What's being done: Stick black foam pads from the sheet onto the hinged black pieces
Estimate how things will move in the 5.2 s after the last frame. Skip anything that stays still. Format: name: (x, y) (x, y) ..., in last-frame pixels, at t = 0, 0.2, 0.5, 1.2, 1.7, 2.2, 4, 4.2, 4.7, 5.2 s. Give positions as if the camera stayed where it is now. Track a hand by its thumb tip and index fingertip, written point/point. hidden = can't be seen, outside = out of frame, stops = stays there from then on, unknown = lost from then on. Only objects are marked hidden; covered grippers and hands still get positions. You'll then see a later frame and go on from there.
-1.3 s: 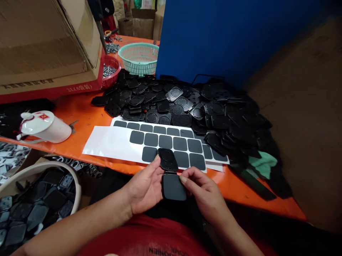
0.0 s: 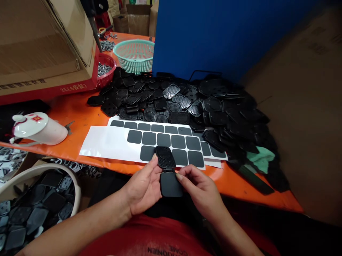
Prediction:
hinged black plastic piece: (168, 170) (168, 169) (168, 169) (164, 166) (165, 164) (166, 163) hidden hidden hidden hidden
black foam pad: (172, 184) (171, 184) (171, 184) (167, 181) (168, 176) (167, 176) hidden hidden hidden hidden
hinged black plastic piece: hidden hidden hidden hidden hidden hidden (162, 113) (163, 108) (163, 152) (159, 161)
left hand: (156, 155)/(177, 163) (157, 155)/(177, 163) (157, 155)/(177, 164) (174, 182)/(175, 162) (167, 175)/(167, 163) (171, 182)/(169, 166) unknown
right hand: (177, 173)/(181, 180) (177, 173)/(181, 180) (177, 174)/(179, 181) (176, 171)/(176, 180) (181, 167)/(178, 173) (173, 173)/(174, 176) (166, 104)/(158, 102) (168, 98)/(164, 100) (169, 144)/(164, 134) (169, 153)/(165, 148)

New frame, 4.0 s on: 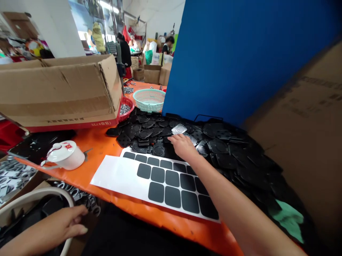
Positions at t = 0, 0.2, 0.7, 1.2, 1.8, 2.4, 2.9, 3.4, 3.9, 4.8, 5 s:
hinged black plastic piece: (171, 150) (173, 147) (173, 194) (169, 205) (168, 221) (177, 222) (181, 233) outside (180, 240) (184, 208) (181, 206)
long dark knife: (280, 247) (280, 247) (280, 247) (280, 247) (265, 230) outside outside outside (271, 244) outside outside
right hand: (175, 143)/(168, 140) (177, 140)/(174, 140) (179, 187)/(174, 175) (180, 198)/(175, 190) (253, 224)/(258, 215) outside/(231, 242) outside/(208, 249) outside/(221, 250) (254, 240)/(253, 220) (183, 218)/(177, 206) (179, 213)/(175, 209)

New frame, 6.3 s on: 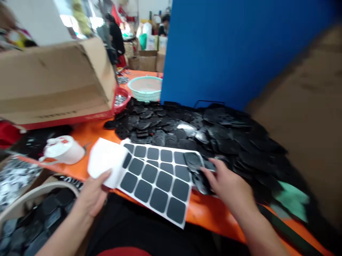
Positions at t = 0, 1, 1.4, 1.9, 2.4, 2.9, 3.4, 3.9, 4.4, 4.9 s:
hinged black plastic piece: (198, 173) (197, 174) (197, 174) (197, 174) (200, 173) (207, 184) (196, 171) (174, 170) (196, 244) (201, 193)
black foam pad: (127, 161) (152, 191) (168, 210) (215, 161) (214, 163) (234, 175) (206, 157) (174, 150) (192, 180) (222, 158)
white sheet of foam pads: (134, 178) (137, 198) (144, 200) (128, 155) (136, 167) (151, 168) (149, 166) stops
left hand: (111, 169)/(105, 155) (130, 200)/(138, 183) (133, 197)/(139, 187) (110, 143)/(113, 137) (124, 160)/(119, 158) (158, 191)/(162, 211) (146, 171)/(151, 165) (146, 172)/(149, 166) (146, 172)/(149, 165) (150, 171)/(151, 164)
right hand: (203, 169)/(207, 162) (152, 202)/(140, 207) (164, 212)/(156, 220) (225, 196)/(224, 177) (214, 190)/(218, 177) (220, 200)/(220, 202) (209, 184)/(216, 181) (188, 182)/(185, 168) (210, 213)/(205, 182) (226, 204)/(236, 174)

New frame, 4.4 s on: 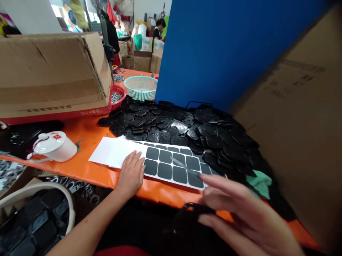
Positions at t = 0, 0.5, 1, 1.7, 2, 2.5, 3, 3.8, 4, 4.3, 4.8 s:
hinged black plastic piece: (190, 217) (193, 178) (218, 183) (235, 191) (233, 190) (214, 163) (226, 186) (222, 176) (220, 178) (230, 176) (197, 195)
black foam pad: (185, 167) (211, 148) (248, 159) (271, 170) (270, 170) (227, 149) (252, 157) (255, 158) (253, 158) (276, 158) (239, 187)
left hand: (142, 166)/(144, 159) (146, 165)/(147, 158) (159, 157)/(159, 159) (172, 173)/(171, 177) (167, 231)/(172, 237) (171, 178)/(171, 167) (169, 177)/(172, 167) (159, 160)/(156, 160) (157, 159)/(159, 161) (168, 198)/(176, 195) (162, 168)/(166, 175)
right hand: (201, 190)/(197, 165) (213, 183)/(221, 159) (243, 185)/(263, 168) (263, 195)/(286, 181) (263, 194)/(285, 181) (225, 174)/(237, 165) (253, 188)/(269, 166) (254, 180)/(275, 167) (248, 182)/(270, 167) (261, 183)/(297, 172) (218, 212)/(211, 205)

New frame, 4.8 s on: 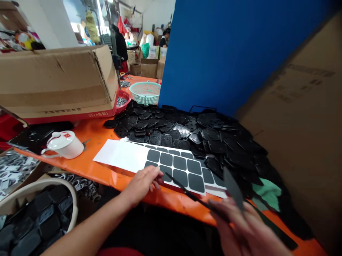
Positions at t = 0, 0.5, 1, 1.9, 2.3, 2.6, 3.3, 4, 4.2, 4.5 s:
hinged black plastic piece: (192, 196) (209, 194) (203, 194) (161, 186) (158, 201) (156, 207) (158, 209) stops
black foam pad: (234, 188) (244, 190) (247, 189) (210, 194) (189, 204) (173, 222) (159, 227) (158, 228) stops
left hand: (160, 167)/(165, 175) (159, 158)/(161, 160) (185, 244)/(194, 226) (166, 190)/(167, 187) (152, 183)/(169, 204) (149, 190)/(166, 208) (149, 190)/(168, 209) (150, 190)/(170, 207) stops
right hand: (212, 213)/(204, 205) (238, 211)/(239, 199) (223, 211)/(221, 203) (217, 199)/(218, 199) (200, 200)/(200, 202) (182, 212)/(183, 219) (166, 213)/(169, 222) (164, 213)/(168, 223) stops

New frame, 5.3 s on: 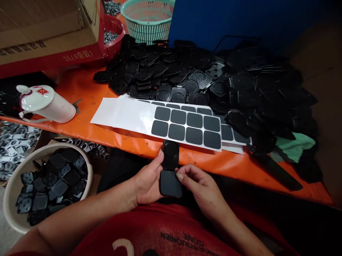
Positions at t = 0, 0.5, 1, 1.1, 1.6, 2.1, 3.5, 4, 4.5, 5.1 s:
hinged black plastic piece: hidden hidden hidden hidden hidden hidden (240, 113) (244, 113) (266, 109) (215, 153)
left hand: (161, 151)/(184, 165) (160, 151)/(182, 167) (158, 151)/(181, 166) (158, 151)/(183, 165) (164, 159)/(183, 170) (163, 156)/(181, 169) unknown
right hand: (177, 172)/(180, 178) (177, 172)/(180, 178) (177, 173)/(179, 178) (177, 174)/(177, 178) (179, 177)/(175, 180) (179, 177)/(175, 181) (251, 119)/(239, 105) (243, 117)/(243, 107) (258, 115)/(271, 84) (215, 135)/(200, 135)

